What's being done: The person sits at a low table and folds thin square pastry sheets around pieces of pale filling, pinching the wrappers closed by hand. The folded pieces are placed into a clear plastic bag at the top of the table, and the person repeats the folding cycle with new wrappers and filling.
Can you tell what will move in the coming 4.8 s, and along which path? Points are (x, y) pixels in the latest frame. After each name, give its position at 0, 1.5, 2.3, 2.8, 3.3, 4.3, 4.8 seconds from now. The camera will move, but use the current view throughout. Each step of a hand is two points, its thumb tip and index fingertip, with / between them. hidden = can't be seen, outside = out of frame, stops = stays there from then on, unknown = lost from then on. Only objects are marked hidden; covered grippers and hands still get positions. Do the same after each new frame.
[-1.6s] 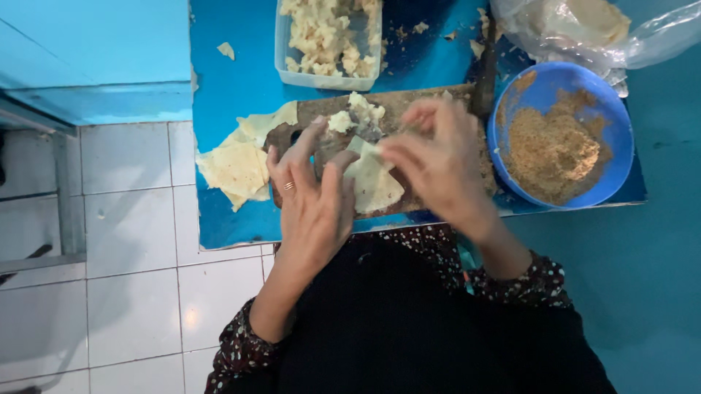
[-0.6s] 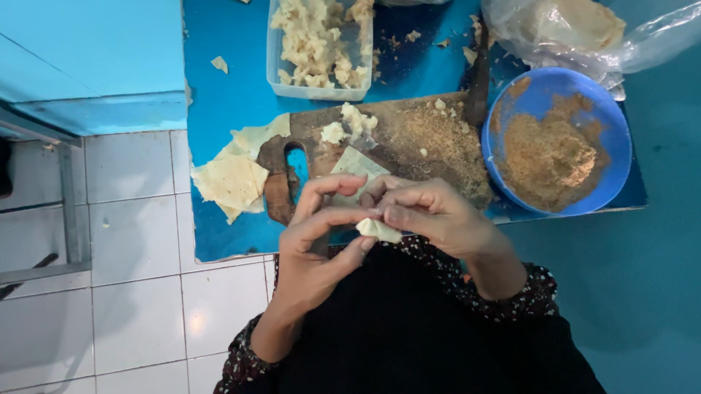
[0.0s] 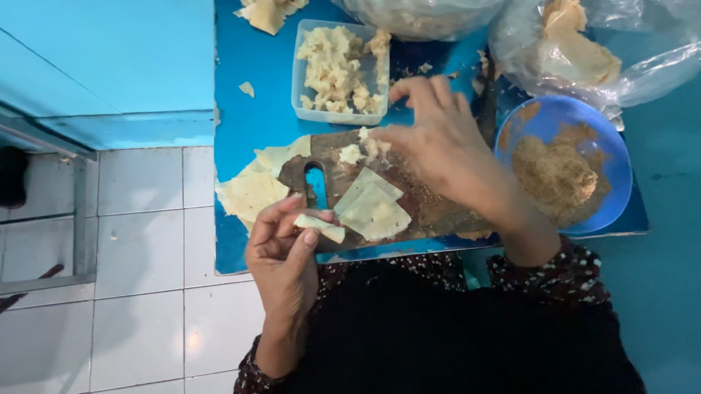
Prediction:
thin pastry wrapper: (320, 228) (353, 226) (343, 217) (350, 221) hidden hidden hidden
left hand: (315, 231)/(298, 203) (347, 239)/(334, 227) (338, 229)/(324, 217) (352, 224)/(341, 208) (348, 211)/(335, 200) (347, 220)/(336, 207) (348, 217)/(340, 204)
right hand: (398, 146)/(375, 135) (371, 226)/(379, 214) (420, 176)/(399, 170) (371, 232)/(368, 208) unknown

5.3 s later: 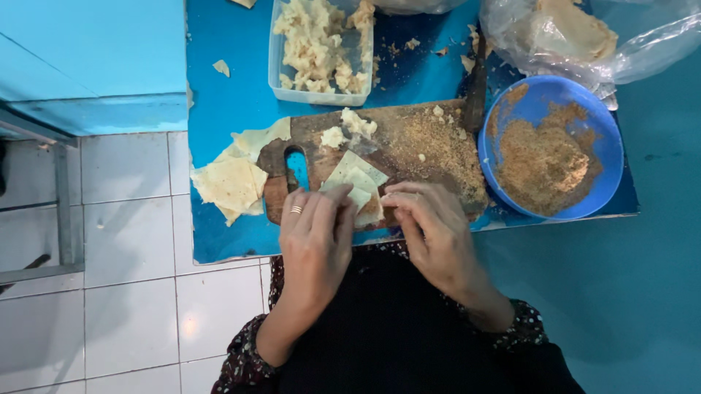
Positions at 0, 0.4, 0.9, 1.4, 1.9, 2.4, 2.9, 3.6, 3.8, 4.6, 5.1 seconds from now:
thin pastry wrapper: (360, 198) (356, 203) (359, 196) (359, 193) (358, 187) (354, 172) (353, 160) hidden hidden hidden hidden
left hand: (350, 204)/(346, 186) (350, 221)/(347, 205) (362, 207)/(344, 199) (358, 208)/(348, 197) (357, 189)/(344, 186) (345, 191)/(347, 177) (347, 188)/(337, 154) (348, 190)/(343, 179) (331, 192)/(320, 179) (328, 199)/(316, 193) (335, 196)/(329, 185)
right hand: (400, 212)/(389, 200) (377, 206)/(377, 194) (372, 200)/(373, 192) (371, 210)/(375, 189) (370, 199)/(374, 184) (368, 185)/(371, 176) (362, 169)/(365, 149) unknown

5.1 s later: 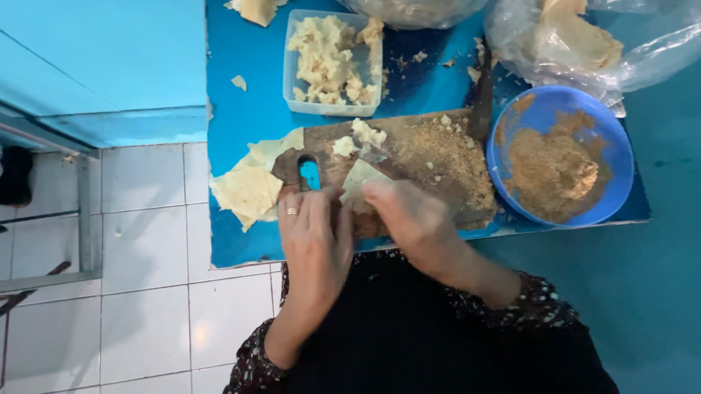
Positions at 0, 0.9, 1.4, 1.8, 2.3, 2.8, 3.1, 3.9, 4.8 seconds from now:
thin pastry wrapper: (363, 184) (366, 184) (363, 183) (363, 183) (361, 184) (359, 181) (361, 177) (365, 180) (362, 167)
left hand: (344, 203)/(339, 193) (359, 197)/(353, 188) (358, 197)/(353, 191) (360, 199)/(354, 197) (351, 217)/(353, 196) (357, 192)/(345, 183) (357, 193)/(348, 184) (361, 194)/(353, 188) (281, 206)/(263, 189)
right hand: (379, 208)/(372, 185) (394, 192)/(394, 178) (383, 194)/(384, 176) (384, 188)/(389, 172) (381, 200)/(375, 180) (369, 183)/(364, 167) (373, 190)/(371, 179) (374, 195)/(378, 183) (375, 176)/(371, 161)

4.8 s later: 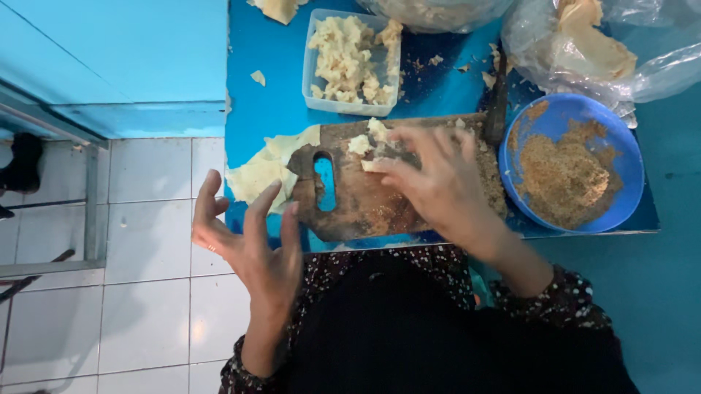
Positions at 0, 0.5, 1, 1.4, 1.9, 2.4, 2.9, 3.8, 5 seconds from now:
thin pastry wrapper: (376, 165) (412, 127) hidden hidden hidden hidden hidden hidden hidden
thin pastry wrapper: (261, 177) (271, 173) (271, 176) (319, 167) (381, 182) (360, 188) (383, 177) (374, 173) (374, 173)
thin pastry wrapper: hidden hidden hidden hidden hidden hidden hidden (360, 208) (390, 184)
thin pastry wrapper: hidden hidden hidden hidden hidden hidden (359, 186) (353, 192) (306, 200)
left hand: (293, 201)/(277, 183) (265, 187)/(241, 167) (261, 177)/(234, 153) (283, 169)/(271, 146) (279, 194)/(271, 141) (339, 180)/(346, 181) (358, 184)/(358, 187) (350, 209)/(350, 209) (296, 200)/(296, 182)
right hand: (387, 176)/(384, 161) (428, 131)/(427, 119) (369, 111)/(363, 49) (341, 174)/(328, 121) (392, 189)/(379, 139) (365, 199)/(374, 175) (402, 174)/(394, 166) (375, 213)/(380, 193) (403, 167)/(401, 152)

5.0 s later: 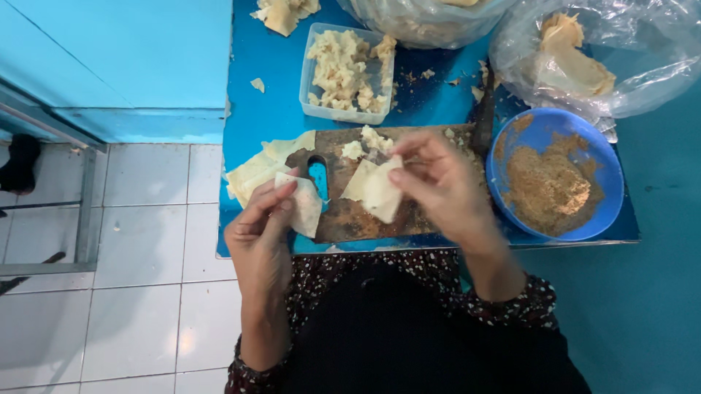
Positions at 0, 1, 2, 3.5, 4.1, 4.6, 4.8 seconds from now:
thin pastry wrapper: (382, 190) (364, 189) (391, 186) (367, 184) hidden hidden hidden
thin pastry wrapper: (300, 204) (291, 205) (337, 213) (354, 215) (370, 199) (375, 200) (377, 197)
left hand: (291, 204)/(292, 186) (283, 204)/(283, 183) (334, 218)/(337, 197) (343, 212)/(334, 178) (357, 225)/(359, 199) (366, 231)/(364, 205) (388, 230)/(370, 203)
right hand: (394, 174)/(393, 160) (392, 187)/(387, 177) (411, 189)/(405, 172) (379, 222)/(383, 173) (377, 204)/(372, 160) (396, 167)/(359, 149) (406, 163)/(378, 150)

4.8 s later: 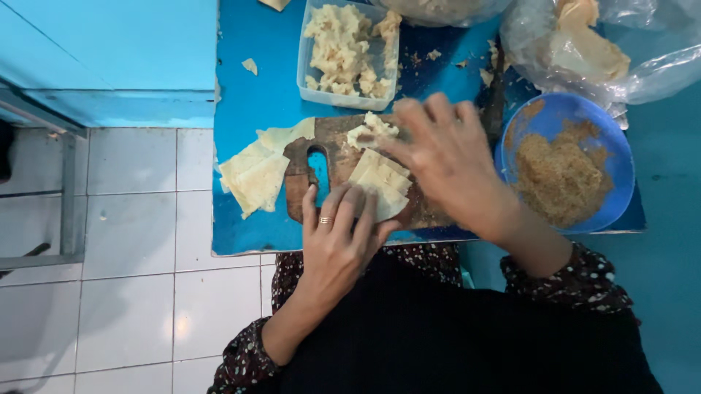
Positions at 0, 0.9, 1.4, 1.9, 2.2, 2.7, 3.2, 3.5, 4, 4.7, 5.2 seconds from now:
left hand: (389, 220)/(371, 192) (386, 224)/(367, 190) (377, 223)/(360, 200) (341, 214)/(339, 199) (371, 214)/(364, 204) (359, 218)/(351, 207) (350, 209)/(344, 208) (355, 211)/(353, 195) (363, 206)/(361, 191) (358, 227)/(359, 206) (363, 196)/(352, 187)
right hand: (409, 150)/(379, 136) (441, 177)/(404, 146) (511, 173)/(506, 144) (509, 190)/(520, 173) (507, 157)/(533, 142) (369, 207)/(376, 191) (397, 197)/(409, 185) (392, 201)/(403, 188) (398, 203)/(402, 196) (385, 237)/(381, 202) (375, 200)/(382, 180)

